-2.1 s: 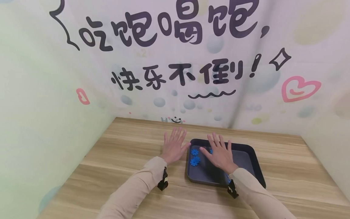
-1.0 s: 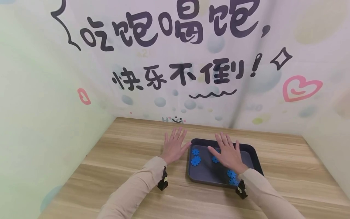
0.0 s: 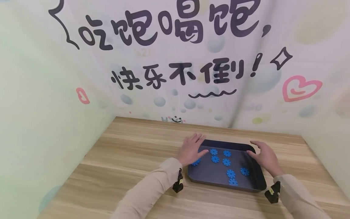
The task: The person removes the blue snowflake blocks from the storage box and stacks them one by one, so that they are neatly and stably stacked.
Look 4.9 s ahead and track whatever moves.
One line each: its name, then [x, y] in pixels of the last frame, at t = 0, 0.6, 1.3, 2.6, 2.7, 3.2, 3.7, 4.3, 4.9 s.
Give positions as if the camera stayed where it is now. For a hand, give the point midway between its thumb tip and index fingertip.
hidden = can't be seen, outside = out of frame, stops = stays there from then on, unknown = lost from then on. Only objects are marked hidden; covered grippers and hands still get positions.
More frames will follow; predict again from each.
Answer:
blue snowflake block: [215, 159] [215, 159] [215, 158] [216, 161] [216, 162] [213, 159] [207, 153] [189, 149] [175, 152]
left hand: [206, 143] [214, 151] [216, 157] [216, 161] [216, 162] [215, 159] [208, 153] [190, 149] [177, 152]
right hand: [249, 147] [254, 152] stops

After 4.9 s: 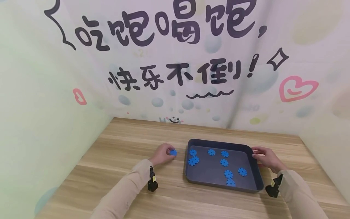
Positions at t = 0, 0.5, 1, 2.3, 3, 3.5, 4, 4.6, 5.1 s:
blue snowflake block: [212, 152] [212, 152] [212, 152] [212, 152] [212, 152] [212, 152] [212, 152] [215, 156] [213, 159]
left hand: [175, 153] [172, 155] [172, 155] [196, 145] [212, 150] [211, 151] [212, 152] [214, 156] [213, 160]

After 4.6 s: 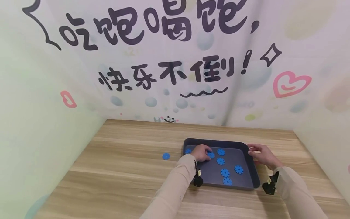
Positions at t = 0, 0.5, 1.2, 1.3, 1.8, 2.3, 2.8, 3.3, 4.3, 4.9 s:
blue snowflake block: [211, 155] [209, 159] [207, 160] [208, 160] [207, 157] [204, 153] [189, 148] [173, 152] [166, 155] [166, 156]
left hand: [210, 155] [209, 159] [208, 160] [208, 160] [207, 157] [204, 153] [190, 149] [175, 152] [167, 155] [167, 156]

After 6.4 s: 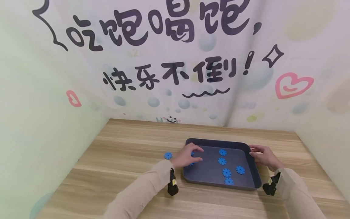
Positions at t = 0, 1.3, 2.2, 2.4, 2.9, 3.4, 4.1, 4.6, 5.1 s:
blue snowflake block: [222, 161] [222, 161] [218, 161] [214, 160] [212, 161] [211, 160] [205, 155] [188, 149] [172, 151]
left hand: [201, 155] [223, 161] [217, 161] [213, 161] [213, 161] [212, 161] [205, 155] [188, 148] [173, 151]

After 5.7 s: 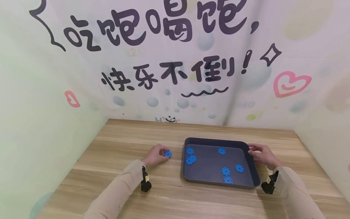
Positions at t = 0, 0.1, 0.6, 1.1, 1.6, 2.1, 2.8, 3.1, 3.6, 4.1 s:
left hand: [169, 154] [169, 154] [168, 155] [168, 155] [169, 153] [178, 149] [213, 154] [223, 158] [229, 163] [239, 167]

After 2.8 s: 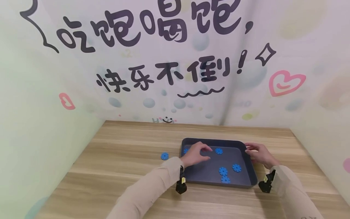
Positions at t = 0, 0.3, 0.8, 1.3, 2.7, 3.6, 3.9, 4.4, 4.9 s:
blue snowflake block: [237, 168] [237, 168] [237, 168] [237, 168] [232, 167] [206, 153] [191, 148] [174, 145] [166, 153]
left hand: [210, 155] [220, 158] [226, 163] [236, 166] [232, 167] [207, 153] [193, 148] [175, 146] [167, 153]

